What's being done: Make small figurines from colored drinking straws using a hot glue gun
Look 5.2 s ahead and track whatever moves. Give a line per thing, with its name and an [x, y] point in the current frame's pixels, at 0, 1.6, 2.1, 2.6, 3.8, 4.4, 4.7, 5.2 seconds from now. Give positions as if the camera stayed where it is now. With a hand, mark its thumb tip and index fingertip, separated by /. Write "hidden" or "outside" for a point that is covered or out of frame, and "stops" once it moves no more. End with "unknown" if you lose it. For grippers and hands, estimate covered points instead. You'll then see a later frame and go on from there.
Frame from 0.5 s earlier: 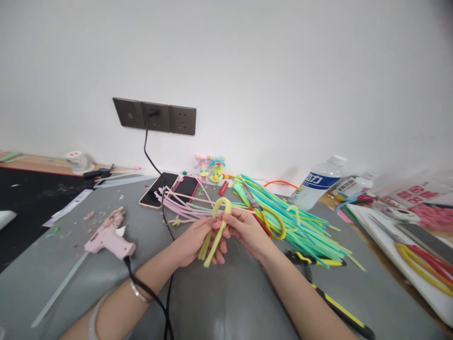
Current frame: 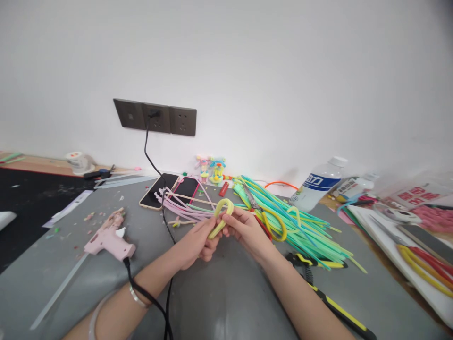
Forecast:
black and yellow cutting shears: [309, 275] [302, 278] [340, 296] [285, 277] [249, 277] [260, 287] [310, 281] [295, 259]
bunch of pale yellow pipe cleaners: [220, 223] [225, 218] [223, 216] [223, 215] [230, 225] [228, 223] [224, 216] [219, 214]
left hand: [222, 215]/[220, 234] [221, 226]/[214, 241] [219, 223]/[210, 238] [218, 222]/[211, 237] [217, 231]/[219, 228] [213, 227]/[217, 225] [216, 223]/[215, 230] [218, 215]/[221, 227]
right hand: [222, 215]/[220, 218] [310, 298]/[316, 303] [360, 337]/[325, 316] [278, 306]/[268, 274] [245, 305]/[224, 286] [248, 304]/[240, 301] [295, 299]/[281, 280] [288, 261]/[296, 247]

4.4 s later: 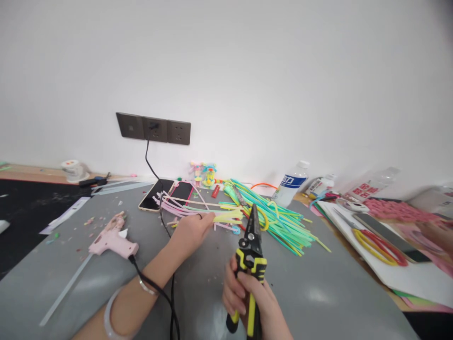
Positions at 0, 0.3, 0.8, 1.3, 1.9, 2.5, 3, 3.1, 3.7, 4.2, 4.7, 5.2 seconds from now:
black and yellow cutting shears: [248, 262] [285, 255] [278, 247] [277, 243] stops
bunch of pale yellow pipe cleaners: [222, 218] [218, 212] [214, 209] [216, 209] [216, 215] [225, 219] [215, 234] stops
single pale yellow pipe cleaner: hidden hidden hidden hidden hidden [210, 198] [224, 208] [225, 207] [221, 205] stops
left hand: [209, 223]/[212, 222] [212, 218]/[210, 225] [213, 210]/[216, 222] [215, 211]/[214, 227] [220, 217]/[221, 225] [206, 205]/[211, 213] [214, 214]/[215, 225] [212, 212]/[213, 219] [212, 206]/[210, 211] [209, 203]/[206, 211] [210, 204]/[205, 209] [214, 211]/[206, 217]
right hand: [239, 271]/[233, 273] [274, 265]/[264, 257] [271, 248]/[278, 236] [208, 207]/[205, 212] [214, 205]/[209, 213] [219, 202]/[218, 216] [216, 206]/[213, 215] [217, 205]/[215, 214] [219, 204]/[218, 207] [221, 202]/[219, 207] [216, 207]/[214, 212] [215, 209]/[215, 213]

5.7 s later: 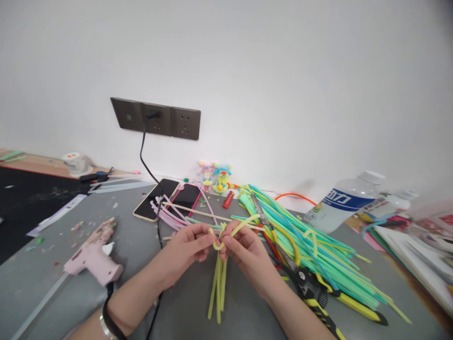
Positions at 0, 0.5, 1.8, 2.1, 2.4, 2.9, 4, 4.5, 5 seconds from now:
single pale yellow pipe cleaner: [234, 231] [234, 233] [240, 234] [240, 237] [240, 237] [241, 238] [244, 240] [240, 233] [241, 234]
left hand: [220, 236]/[214, 243] [220, 236]/[214, 243] [220, 245]/[218, 242] [218, 243]/[220, 244] [218, 245]/[219, 246] [217, 244]/[220, 246] [214, 240]/[219, 243] [216, 238]/[214, 232] [220, 241]/[217, 236]
right hand: [223, 236]/[224, 238] [222, 240]/[220, 234] [222, 235]/[227, 244] [223, 235]/[228, 247] [223, 236]/[227, 246] [223, 237]/[229, 248] [227, 236]/[229, 244] [227, 232]/[227, 239] [222, 235]/[222, 241]

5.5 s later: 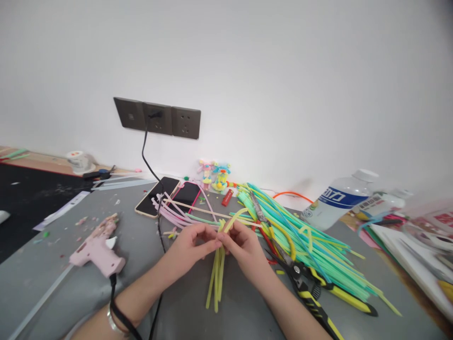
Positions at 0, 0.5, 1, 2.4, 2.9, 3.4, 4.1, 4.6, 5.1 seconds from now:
single pale yellow pipe cleaner: [231, 221] [241, 228] [241, 229] [229, 232] [223, 230] [235, 222] [238, 226] [237, 222] [244, 186]
left hand: [224, 241]/[218, 245] [213, 221]/[205, 231] [211, 220]/[209, 229] [227, 258]/[213, 242] [227, 259]/[205, 242] [218, 239]/[214, 237] [214, 237]/[219, 238] [212, 234]/[218, 234] [210, 227]/[213, 219]
right hand: [216, 233]/[222, 240] [229, 229]/[229, 237] [229, 229]/[229, 236] [223, 243]/[221, 244] [216, 246]/[220, 247] [223, 227]/[225, 232] [226, 226]/[231, 239] [227, 229]/[224, 231] [244, 186]/[249, 193]

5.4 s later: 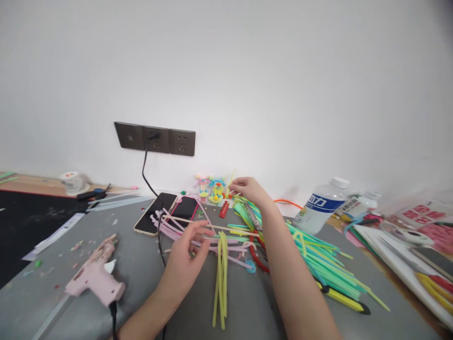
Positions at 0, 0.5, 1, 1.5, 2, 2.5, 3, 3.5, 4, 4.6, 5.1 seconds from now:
single pale yellow pipe cleaner: [230, 183] [225, 187] [225, 188] [225, 187] [220, 215] [236, 239] [237, 245] [231, 262] [219, 259] [226, 254] [227, 256]
left hand: [208, 238]/[208, 224] [209, 241]/[210, 229] [208, 239]/[210, 229] [208, 239]/[211, 230] [210, 242]/[207, 225] [215, 247]/[221, 247] [219, 246]/[220, 245] [220, 243]/[218, 247] [217, 238]/[213, 242] [217, 240]/[216, 244] [219, 243]/[211, 250]
right hand: [227, 186]/[231, 189] [224, 189]/[226, 191] [224, 188]/[225, 190] [224, 189]/[225, 190] [213, 223]/[216, 225] [217, 245]/[219, 249] [221, 250]/[224, 250] [219, 253]/[219, 259] [219, 250]/[213, 252] [220, 251]/[216, 254] [218, 256]/[219, 261]

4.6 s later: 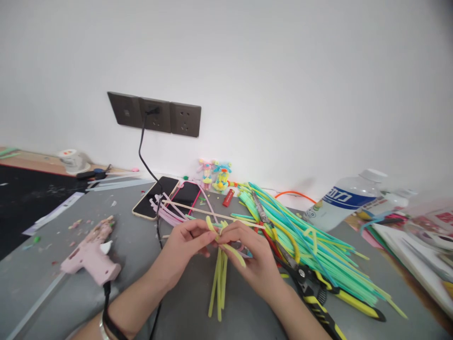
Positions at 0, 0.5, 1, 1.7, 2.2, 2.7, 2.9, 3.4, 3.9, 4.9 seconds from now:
single pale yellow pipe cleaner: [228, 248] [229, 251] [231, 245] [230, 248] [230, 248] [230, 244] [230, 244] [230, 250] [227, 243] [227, 234]
left hand: [218, 233]/[217, 235] [220, 236]/[211, 242] [222, 239]/[213, 247] [221, 233]/[214, 241] [222, 236]/[214, 240] [222, 237]/[212, 244] [223, 239]/[212, 245] [227, 248]/[218, 257] [229, 250]/[223, 259] [218, 245]/[218, 251]
right hand: [221, 245]/[217, 247] [219, 250]/[219, 255] [220, 247]/[223, 253] [222, 246]/[221, 252] [223, 246]/[222, 252] [223, 244]/[223, 252] [222, 243]/[222, 250] [222, 254]/[218, 234] [224, 242]/[221, 243] [224, 234]/[222, 237]

